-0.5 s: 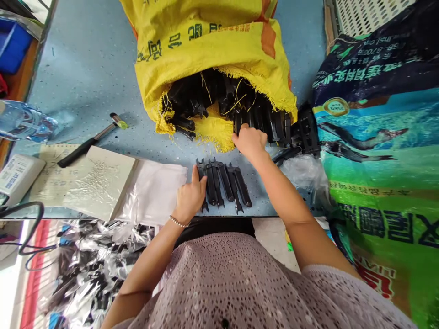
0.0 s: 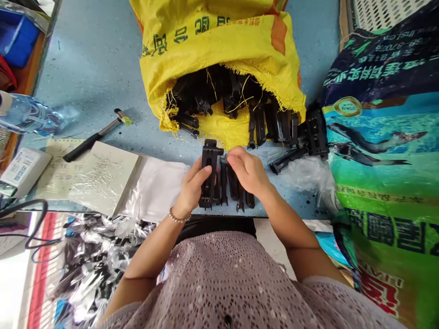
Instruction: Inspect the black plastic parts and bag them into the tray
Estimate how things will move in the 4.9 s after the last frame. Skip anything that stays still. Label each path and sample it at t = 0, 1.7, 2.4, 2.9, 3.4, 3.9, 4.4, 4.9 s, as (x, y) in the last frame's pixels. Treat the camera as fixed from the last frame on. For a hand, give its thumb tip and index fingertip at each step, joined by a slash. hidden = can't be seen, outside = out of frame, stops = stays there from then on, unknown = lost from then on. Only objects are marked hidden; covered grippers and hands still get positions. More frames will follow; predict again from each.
black plastic part: (210, 172) (196, 156) (190, 174) (213, 187) (209, 185) stops
black plastic part: (257, 126) (257, 126) (260, 115) (253, 137) (205, 187) (193, 179) (191, 186) (185, 191)
right hand: (215, 159)/(218, 169) (204, 162)/(210, 181) (231, 139)/(237, 136) (250, 138)/(253, 138) (203, 163)/(211, 167) (199, 176)/(206, 186) (217, 187)/(218, 183) (193, 215)/(192, 185)

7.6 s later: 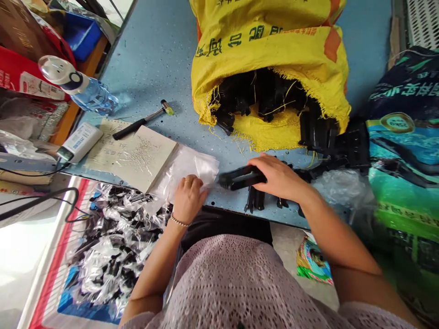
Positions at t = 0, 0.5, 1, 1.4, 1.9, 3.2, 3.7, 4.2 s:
black plastic part: (256, 198) (256, 198) (256, 198) (256, 198) (256, 198) (256, 198) (253, 186) (251, 185)
black plastic part: (241, 177) (208, 169) (215, 167) (217, 187) (223, 179) (190, 194) hidden hidden
clear plastic bag: (195, 174) (189, 177) (189, 176) (190, 176) (191, 177) (189, 186) hidden hidden
left hand: (200, 189)/(196, 187) (181, 183)/(179, 185) (173, 185)/(179, 183) (174, 186)/(186, 184) (177, 191)/(190, 178) unknown
right hand: (246, 184)/(237, 169) (204, 187)/(199, 186) (207, 183)/(199, 181) (217, 216)/(209, 190) (226, 188)/(218, 197) (205, 239)/(186, 210) (248, 191)/(255, 171) (251, 198)/(251, 199)

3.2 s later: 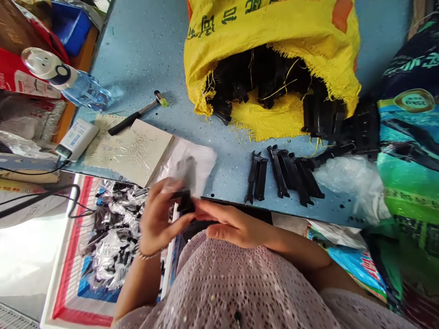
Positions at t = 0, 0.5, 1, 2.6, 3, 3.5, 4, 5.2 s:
black plastic part: (257, 176) (251, 177) (250, 177) (200, 183) (180, 177) hidden hidden hidden
black plastic part: (281, 171) (281, 171) (281, 171) (281, 171) (281, 171) (281, 171) (284, 171) (204, 184)
clear plastic bag: hidden hidden hidden (171, 173) (180, 171) (158, 199) hidden hidden
right hand: (200, 232)/(182, 204) (247, 183)/(254, 162) (251, 190)/(251, 191) (198, 188)/(198, 204) (194, 215)/(190, 211) (204, 201)/(198, 195) (284, 181)/(289, 176) (199, 192)/(204, 198)

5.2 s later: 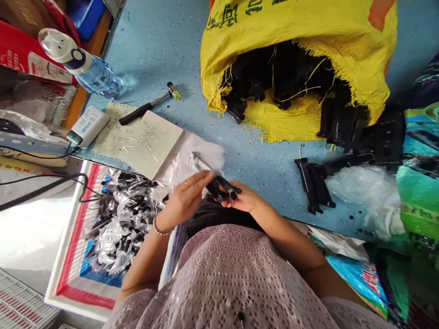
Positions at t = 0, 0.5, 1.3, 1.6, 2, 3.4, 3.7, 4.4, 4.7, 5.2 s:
black plastic part: (315, 185) (315, 185) (280, 179) (246, 172) (224, 167) (138, 219) hidden hidden hidden hidden
clear plastic bag: (198, 166) (163, 195) hidden hidden hidden hidden hidden hidden hidden hidden
clear plastic bag: hidden hidden (196, 163) (198, 166) (195, 165) (155, 203) (165, 193) hidden hidden hidden
stack of clear plastic bags: (199, 155) (199, 155) (199, 155) (199, 155) (199, 155) (199, 155) (199, 155) (194, 166) (192, 166) (188, 164)
beige notebook: (153, 143) (153, 143) (153, 143) (153, 143) (153, 143) (153, 143) (153, 143) (153, 143) (152, 143) (145, 139)
left hand: (193, 189)/(208, 172) (163, 201)/(162, 203) (203, 191)/(201, 185) (198, 169)/(198, 174) (177, 173)/(190, 166) (151, 206)/(152, 199) (168, 200)/(164, 199) (164, 205)/(163, 209) (147, 179)/(153, 158) (137, 176)/(140, 151)
right hand: (208, 190)/(211, 195) (213, 200)/(205, 191) (275, 191)/(272, 185) (233, 186)/(228, 184) (219, 182)/(217, 183) (199, 191)/(196, 182) (204, 185)/(202, 181) (213, 169)/(207, 165) (192, 173)/(182, 169) (170, 175)/(169, 161)

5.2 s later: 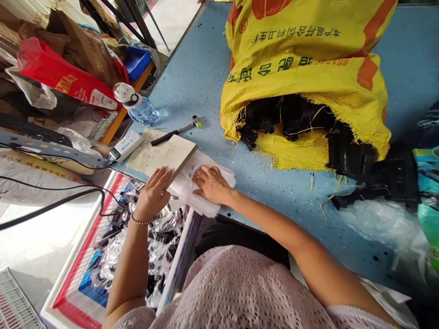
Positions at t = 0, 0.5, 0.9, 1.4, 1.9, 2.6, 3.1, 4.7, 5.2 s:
black plastic part: (248, 138) (248, 138) (254, 154) (270, 187) (269, 201) (283, 206) stops
black plastic part: (338, 152) (338, 152) (338, 152) (338, 152) (346, 151) (261, 189) (262, 194) (295, 207) (295, 207)
black plastic part: hidden hidden (376, 162) (376, 162) (376, 162) (376, 162) (376, 162) (275, 191) (251, 186)
left hand: (158, 191)/(165, 170) (160, 193)/(170, 176) (243, 177)/(241, 168) (269, 182)/(263, 174) (256, 194)/(249, 178) (257, 170)/(264, 172) (264, 178)/(264, 188) unknown
right hand: (186, 193)/(185, 180) (222, 158)/(217, 154) (255, 161)/(250, 165) (277, 172)/(272, 185) (326, 164)/(328, 163) (278, 181)/(273, 181) (269, 170)/(265, 174) (284, 161)/(275, 174) (247, 196)/(253, 202)

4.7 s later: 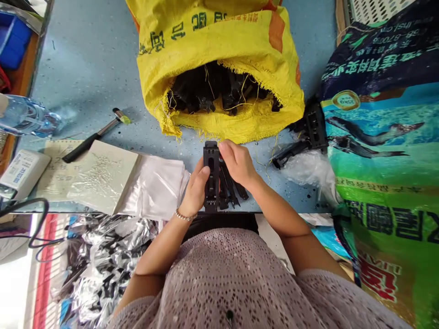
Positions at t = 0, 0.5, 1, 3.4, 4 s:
black plastic part: (211, 175) (193, 176) (212, 181) stops
black plastic part: hidden hidden (243, 80) hidden (196, 172)
right hand: (212, 141)/(214, 155) (195, 186)/(204, 189) (235, 82)/(238, 80) (223, 133)/(214, 130) (208, 167)/(202, 163)

